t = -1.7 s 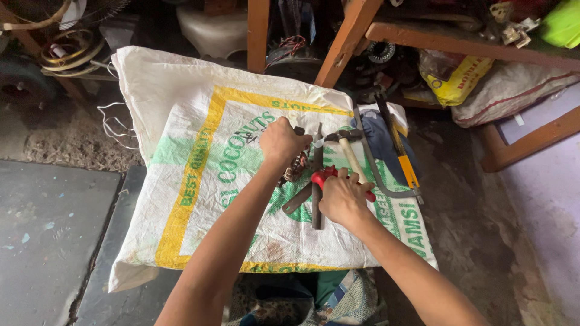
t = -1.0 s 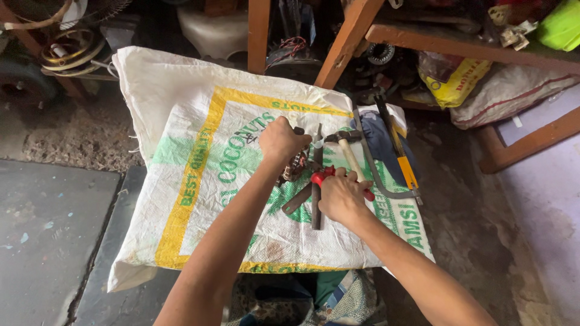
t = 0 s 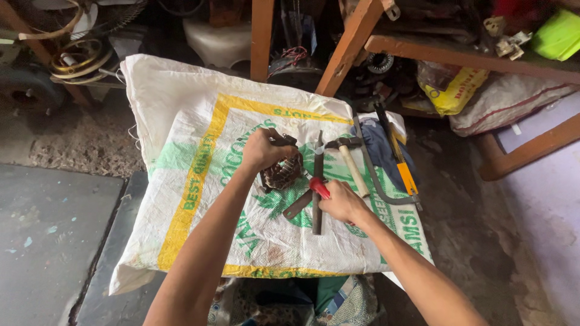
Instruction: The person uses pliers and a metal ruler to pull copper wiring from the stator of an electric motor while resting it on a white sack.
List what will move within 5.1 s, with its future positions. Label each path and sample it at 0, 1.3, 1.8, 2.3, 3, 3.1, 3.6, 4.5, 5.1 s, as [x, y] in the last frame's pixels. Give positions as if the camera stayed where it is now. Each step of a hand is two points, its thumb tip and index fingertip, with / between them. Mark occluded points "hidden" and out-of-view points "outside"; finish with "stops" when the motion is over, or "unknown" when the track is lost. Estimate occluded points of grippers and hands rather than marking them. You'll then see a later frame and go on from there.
red-handled pliers: [320, 187] [315, 181] [308, 178] [325, 187] [321, 181] [321, 180] [323, 177] [329, 182] [327, 188]
right hand: [325, 204]/[332, 204] [319, 204]/[326, 196] [312, 197]/[318, 195] [326, 202]/[326, 203] [324, 200]/[330, 190] [323, 198]/[329, 191] [321, 191]/[329, 187] [336, 192]/[339, 192] [333, 208]/[338, 202]

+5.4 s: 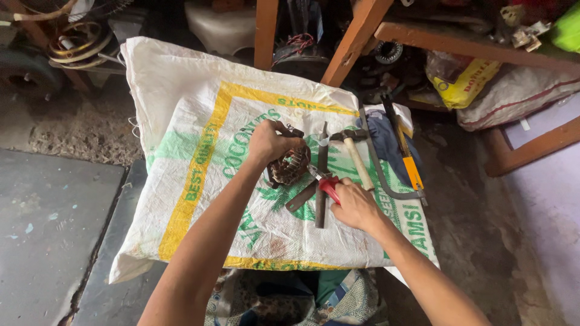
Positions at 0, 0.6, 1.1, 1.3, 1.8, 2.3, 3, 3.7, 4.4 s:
copper-wound motor stator: [287, 163] [290, 168] [284, 168] [286, 166] [287, 165] [287, 165] [302, 166] [288, 168] [288, 165]
red-handled pliers: [329, 186] [315, 184] [335, 180] [337, 183] [334, 189] [333, 187] [329, 183] [336, 185] [337, 188]
left hand: [300, 145]/[287, 139] [304, 156]/[289, 147] [301, 155]/[287, 146] [301, 156]/[288, 145] [301, 154]/[290, 143] [300, 150]/[288, 142] [319, 151]/[301, 149] [302, 152]/[288, 144] [301, 149]/[288, 141]
right hand: [339, 206]/[341, 199] [326, 201]/[323, 200] [343, 195]/[348, 191] [347, 197]/[347, 197] [348, 206]/[343, 199] [344, 207]/[345, 199] [329, 208]/[330, 200] [347, 202]/[349, 199] [347, 207]/[347, 190]

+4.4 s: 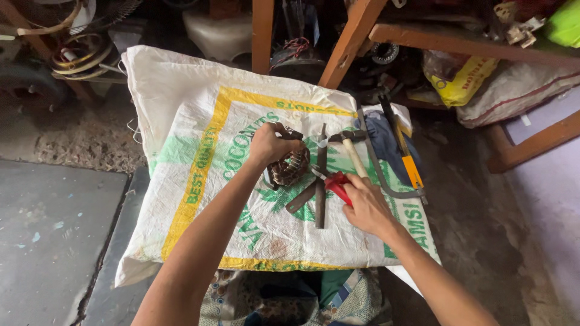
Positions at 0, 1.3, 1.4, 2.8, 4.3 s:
red-handled pliers: [336, 185] [330, 198] [330, 198] [331, 191] [341, 189]
left hand: [300, 147]/[287, 140] [311, 152]/[293, 141] [304, 149]/[289, 140] [314, 149]/[293, 139] [300, 142]/[279, 133]
right hand: [347, 204]/[346, 187] [340, 218]/[343, 208] [339, 218]/[343, 210] [333, 212]/[341, 206] [350, 181]/[357, 167]

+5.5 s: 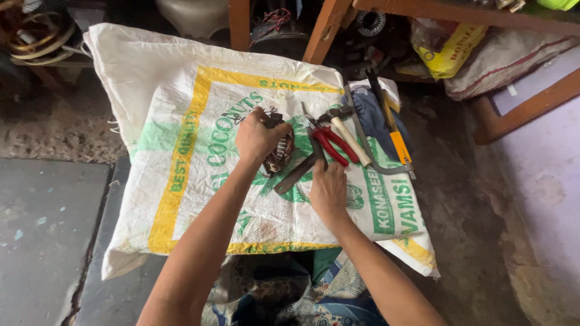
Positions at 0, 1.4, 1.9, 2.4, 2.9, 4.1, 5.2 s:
copper-wound motor stator: [277, 149] [272, 145] [270, 150] [282, 149] [286, 147] [267, 141] [271, 147]
long flat metal file: [317, 150] [326, 184] [309, 174] [308, 159] [298, 121] [326, 146] [355, 162]
left hand: [289, 128]/[268, 120] [297, 127]/[275, 122] [288, 126]/[269, 123] [301, 132]/[285, 129] [296, 123]/[292, 121] [281, 119]/[271, 119] [274, 123]/[277, 122]
right hand: [321, 179]/[322, 165] [376, 188]/[380, 180] [356, 178]/[348, 167] [352, 156]/[349, 153] [316, 135]/[319, 141] [355, 154]/[355, 151] [388, 185]/[388, 190]

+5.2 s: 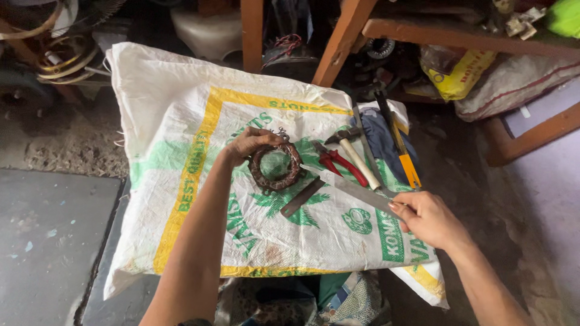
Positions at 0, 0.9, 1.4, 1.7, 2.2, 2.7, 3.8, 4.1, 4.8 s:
copper-wound motor stator: [275, 165] [274, 159] [279, 160] [278, 160] [281, 159] [287, 154] stops
long flat metal file: [355, 190] [346, 185] [343, 186] [340, 187] [351, 168] [347, 168] [278, 83] [335, 112] [351, 174]
left hand: [278, 141]/[281, 140] [284, 142]/[279, 133] [286, 138]/[280, 135] [284, 137]/[280, 135] [284, 136]/[281, 133] [303, 180]/[275, 122] [295, 179]/[281, 137] [296, 175]/[281, 131] [306, 186]/[284, 129]
right hand: [392, 206]/[391, 211] [373, 199]/[376, 198] [366, 198]/[371, 201] [360, 201]/[367, 205] [359, 164]/[384, 188] [353, 180]/[375, 184] [280, 133]/[281, 128] [314, 139]/[316, 133] [370, 189]/[369, 171]

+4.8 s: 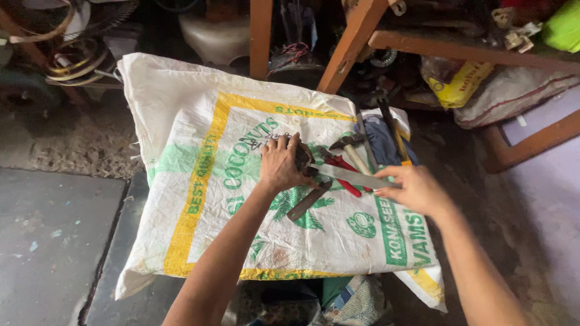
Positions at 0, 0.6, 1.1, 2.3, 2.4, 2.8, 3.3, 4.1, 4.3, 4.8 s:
copper-wound motor stator: [299, 160] [289, 162] [289, 160] [287, 162] [287, 162] [288, 161] [286, 168] [290, 171] [291, 168] [288, 166]
red-handled pliers: [339, 169] [339, 169] [333, 171] [335, 182] [334, 180] [336, 172] [328, 192] [349, 188] [349, 174] [353, 174]
long flat metal file: [361, 179] [328, 184] [327, 199] [327, 199] [327, 199] [327, 199] [327, 199] [327, 199] [327, 199] [328, 180]
left hand: [315, 190]/[294, 135] [284, 132]/[268, 123] [282, 141]/[279, 138] [282, 143]/[278, 139] [283, 143]/[278, 139] [282, 143]/[279, 140] [284, 147]/[284, 142] [289, 151]/[289, 148] [285, 147]/[283, 142] [281, 147]/[279, 142]
right hand: [378, 194]/[377, 177] [334, 204]/[336, 195] [333, 189]/[344, 178] [349, 194]/[341, 188] [348, 192]/[340, 186] [340, 186]/[337, 180] [336, 215]/[332, 206] [345, 198]/[341, 192] [348, 189]/[361, 175] [341, 203]/[348, 190]

